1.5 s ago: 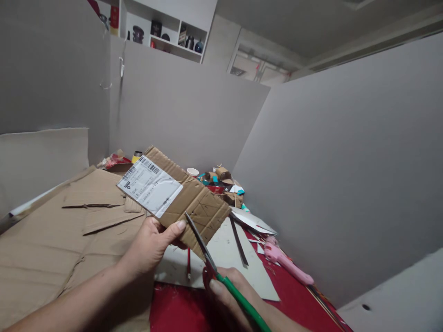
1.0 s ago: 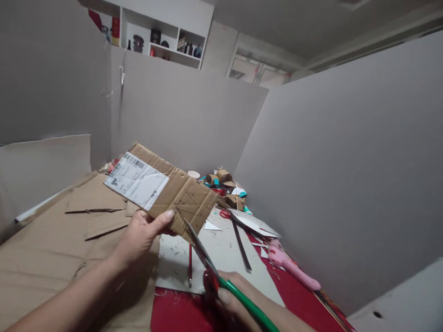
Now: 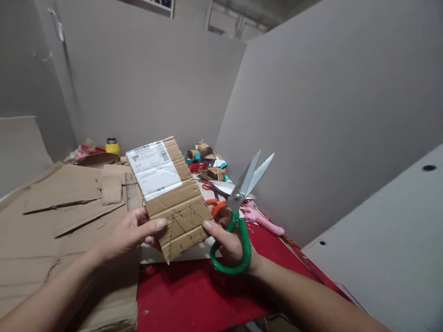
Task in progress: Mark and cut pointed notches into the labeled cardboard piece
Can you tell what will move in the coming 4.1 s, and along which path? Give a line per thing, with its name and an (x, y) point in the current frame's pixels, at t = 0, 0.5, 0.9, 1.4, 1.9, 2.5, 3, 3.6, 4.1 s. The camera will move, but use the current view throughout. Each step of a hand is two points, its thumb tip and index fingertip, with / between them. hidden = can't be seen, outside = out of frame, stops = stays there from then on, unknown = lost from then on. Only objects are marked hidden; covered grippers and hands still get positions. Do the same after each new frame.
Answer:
cardboard piece with white shipping label: (169, 196) (148, 178) (116, 158) (135, 163) (139, 167) (139, 168) (139, 168) (142, 170) (143, 171)
large scissors with green and red handles: (235, 201) (230, 199) (196, 232) (189, 241) stops
left hand: (171, 222)/(176, 217) (168, 216)/(168, 210) (140, 193)/(136, 198) (155, 205)/(153, 209) (159, 207)/(158, 213) (160, 208)/(157, 214) stops
right hand: (204, 219)/(198, 212) (214, 208)/(204, 219) (199, 250)/(195, 260) (191, 263)/(177, 262) (190, 264)/(177, 264) (192, 256)/(191, 270) (189, 255)/(200, 270) (195, 263)/(198, 275) (191, 261)/(188, 272)

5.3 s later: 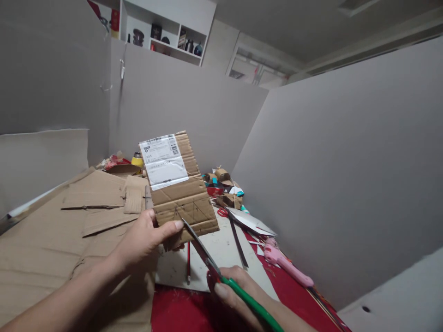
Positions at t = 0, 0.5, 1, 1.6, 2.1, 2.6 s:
cardboard piece with white shipping label: (178, 187) (181, 194) (182, 195) (183, 192) (182, 196) (184, 196)
left hand: (192, 224)/(186, 225) (196, 230)/(195, 225) (195, 231)/(196, 220) (190, 222)/(188, 215) (193, 227)/(192, 223) (195, 227)/(193, 221)
right hand: (220, 284)/(219, 309) (220, 285)/(200, 295) (217, 283)/(212, 305) (217, 285)/(222, 306) (219, 282)/(222, 308) (220, 285)/(229, 308)

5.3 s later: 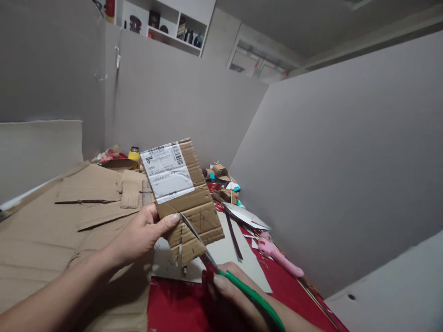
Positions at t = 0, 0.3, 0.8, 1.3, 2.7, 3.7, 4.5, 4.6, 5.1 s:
cardboard piece with white shipping label: (182, 198) (181, 196) (157, 177) (164, 187) (172, 195) (173, 198) (150, 175) stops
large scissors with green and red handles: (214, 265) (212, 262) (228, 247) (225, 230) (236, 229) (236, 228) (208, 257) (207, 256) (214, 255)
left hand: (186, 215)/(191, 211) (184, 212)/(187, 207) (168, 196)/(169, 190) (179, 209)/(177, 192) (179, 214)/(179, 200) (178, 214)/(178, 200) (163, 193)/(156, 196) (165, 195)/(157, 197) (167, 196)/(159, 190)
right hand: (216, 275)/(229, 306) (217, 279)/(217, 300) (210, 262)/(216, 262) (197, 235)/(206, 233) (196, 237)/(192, 235) (196, 237)/(194, 229) (214, 275)/(218, 290) (214, 272)/(221, 290) (225, 270)/(242, 302)

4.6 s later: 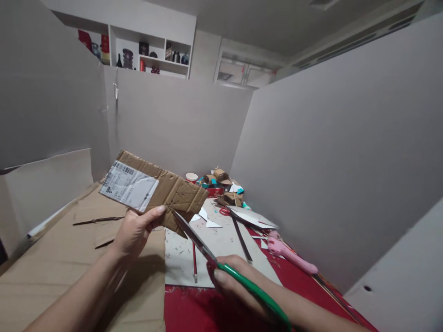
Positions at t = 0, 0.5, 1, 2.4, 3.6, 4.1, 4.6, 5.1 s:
cardboard piece with white shipping label: (155, 191) (157, 190) (157, 191) (161, 198) (163, 200) (164, 200) (165, 200) (160, 194)
large scissors with green and red handles: (210, 257) (216, 255) (213, 260) (206, 255) (208, 257) (207, 259) (206, 260) (247, 252)
left hand: (167, 206)/(162, 209) (169, 207)/(163, 202) (168, 205)/(166, 200) (174, 211)/(172, 211) (175, 212)/(175, 212) (175, 213)/(170, 212) (173, 213)/(169, 213) (166, 209)/(163, 205)
right hand: (215, 270)/(227, 289) (224, 266)/(246, 297) (223, 274)/(235, 302) (209, 268)/(220, 287) (209, 274)/(221, 288) (204, 273)/(216, 288) (201, 284)/(209, 290) (224, 260)/(229, 268)

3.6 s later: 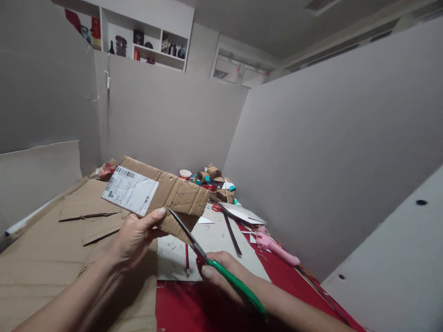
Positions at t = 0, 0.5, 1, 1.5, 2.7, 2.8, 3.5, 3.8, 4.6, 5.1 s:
large scissors with green and red handles: (201, 253) (200, 254) (199, 256) (238, 247) (225, 218) (231, 230) (211, 256) (209, 256) (208, 255) (206, 253)
left hand: (170, 209)/(168, 209) (169, 209)/(164, 208) (167, 209)/(162, 209) (159, 205)/(156, 201) (165, 206)/(162, 201) (165, 205)/(162, 200) (168, 208)/(165, 201) (167, 207)/(165, 201) (170, 211)/(168, 203) (167, 210)/(164, 207)
right hand: (202, 269)/(213, 282) (198, 268)/(208, 282) (194, 280)/(201, 285) (216, 255)/(221, 262) (207, 235)/(208, 244) (218, 242)/(221, 257) (212, 274)/(233, 287) (210, 276)/(231, 286) (207, 277)/(230, 285) (206, 274)/(224, 283)

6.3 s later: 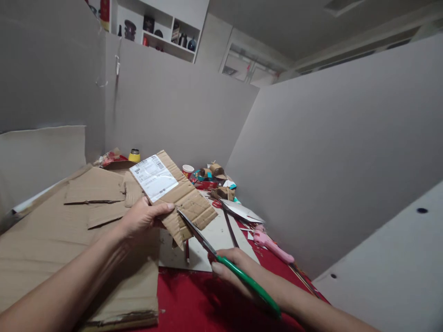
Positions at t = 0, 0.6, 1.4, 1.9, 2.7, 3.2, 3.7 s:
cardboard piece with white shipping label: (173, 195) (172, 193) (174, 192) (157, 179) (168, 190) (174, 193) (178, 196)
large scissors with green and red handles: (210, 248) (209, 250) (210, 254) (224, 240) (217, 199) (217, 197) (213, 202)
left hand: (178, 205)/(177, 195) (178, 205)/(177, 195) (179, 208)/(180, 194) (164, 190)/(162, 186) (174, 199)/(170, 186) (174, 202)/(170, 184) (176, 204)/(173, 185)
right hand: (210, 265)/(225, 282) (209, 263)/(226, 284) (219, 270)/(230, 288) (215, 257)/(228, 264) (184, 217)/(184, 195) (186, 219)/(182, 201) (190, 219)/(181, 212)

